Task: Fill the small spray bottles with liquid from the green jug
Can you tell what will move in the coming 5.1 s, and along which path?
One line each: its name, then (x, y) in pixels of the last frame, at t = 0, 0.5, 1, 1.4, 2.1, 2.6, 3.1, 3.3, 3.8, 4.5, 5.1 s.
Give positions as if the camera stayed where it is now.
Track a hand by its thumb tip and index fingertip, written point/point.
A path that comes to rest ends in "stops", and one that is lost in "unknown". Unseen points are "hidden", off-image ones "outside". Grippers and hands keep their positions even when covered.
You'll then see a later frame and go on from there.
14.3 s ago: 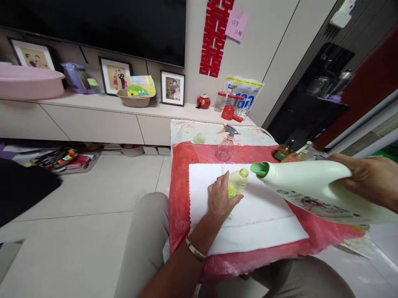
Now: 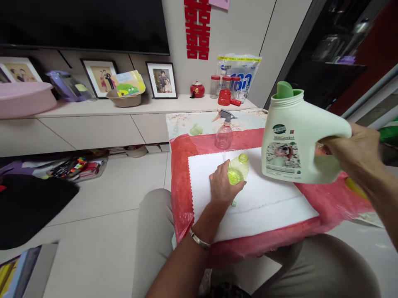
pale green detergent jug: (297, 139) (270, 137) (265, 135) stops
clear yellow spray bottle: (238, 170) (229, 164) (218, 162) (214, 161) (226, 165) (243, 178) stops
grey and green spray trigger head: (234, 203) (234, 203) (234, 203) (230, 196) (303, 183) (303, 167) (302, 148) (268, 155) (263, 156) (268, 163) (262, 159)
left hand: (242, 182)/(230, 160) (234, 173)/(220, 152) (224, 170)/(208, 153) (222, 169)/(203, 154) (233, 177)/(217, 157) (246, 192)/(238, 167) stops
right hand: (318, 140)/(320, 134) (281, 139)/(284, 141) (281, 154)/(293, 143) (229, 205)/(225, 186) (305, 187)/(311, 171) unknown

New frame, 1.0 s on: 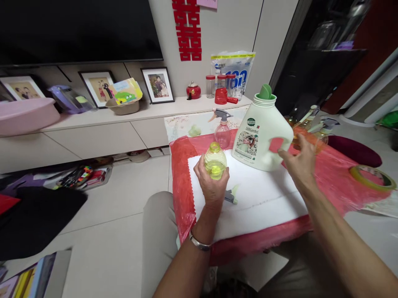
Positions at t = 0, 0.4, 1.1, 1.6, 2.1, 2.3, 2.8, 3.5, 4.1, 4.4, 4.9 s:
clear yellow spray bottle: (215, 161) (212, 161) (224, 164) (242, 176) stops
grey and green spray trigger head: (231, 196) (228, 195) (297, 178) (294, 162) (291, 142) (259, 152) (255, 153) (262, 160) (256, 156) (252, 156) (246, 157)
left hand: (223, 169)/(205, 154) (220, 168)/(200, 155) (232, 175)/(215, 157) (246, 189)/(236, 165) stops
right hand: (279, 149)/(291, 137) (230, 203)/(225, 185) (302, 181)/(308, 164) unknown

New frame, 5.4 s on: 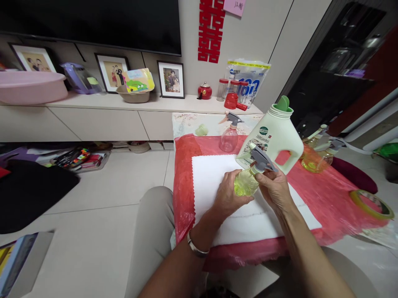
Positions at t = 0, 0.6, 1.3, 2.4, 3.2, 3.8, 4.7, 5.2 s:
grey and green spray trigger head: (261, 158) (264, 159) (265, 160) (280, 164) (279, 163) (288, 168) (287, 169) (284, 170)
left hand: (252, 199)/(243, 172) (252, 199)/(243, 172) (251, 198)/(243, 171) (240, 203)/(236, 176) (260, 174)/(254, 164) (268, 178)/(253, 163) (264, 175)/(254, 167) (261, 174)/(254, 166)
right hand: (255, 174)/(254, 160) (259, 173)/(256, 164) (255, 173)/(253, 165) (258, 175)/(250, 166) (246, 190)/(245, 165) (243, 191)/(245, 169) (244, 190)/(246, 167) (245, 191)/(248, 165)

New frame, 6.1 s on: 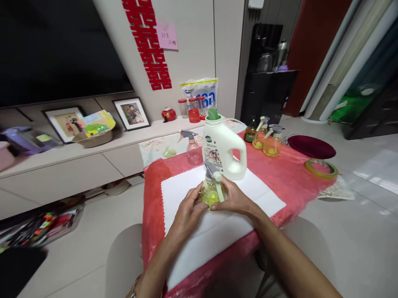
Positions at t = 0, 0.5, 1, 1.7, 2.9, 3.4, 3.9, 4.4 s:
clear yellow spray bottle: (212, 192) (286, 160) (294, 154) (288, 153) stops
grey and green spray trigger head: (213, 172) (324, 130) (308, 133) (297, 133) stops
white cloth with zigzag edge: (215, 219) (215, 219) (215, 219) (215, 219) (221, 214) stops
left hand: (208, 203)/(206, 182) (212, 234)/(221, 215) (218, 250)/(235, 239) (217, 257)/(239, 239) (200, 263)/(194, 272) (203, 271)/(207, 262) (213, 270)/(220, 248) (210, 264)/(221, 236)
right hand: (211, 210)/(207, 176) (277, 167)/(284, 148) (281, 153)/(311, 140) unknown

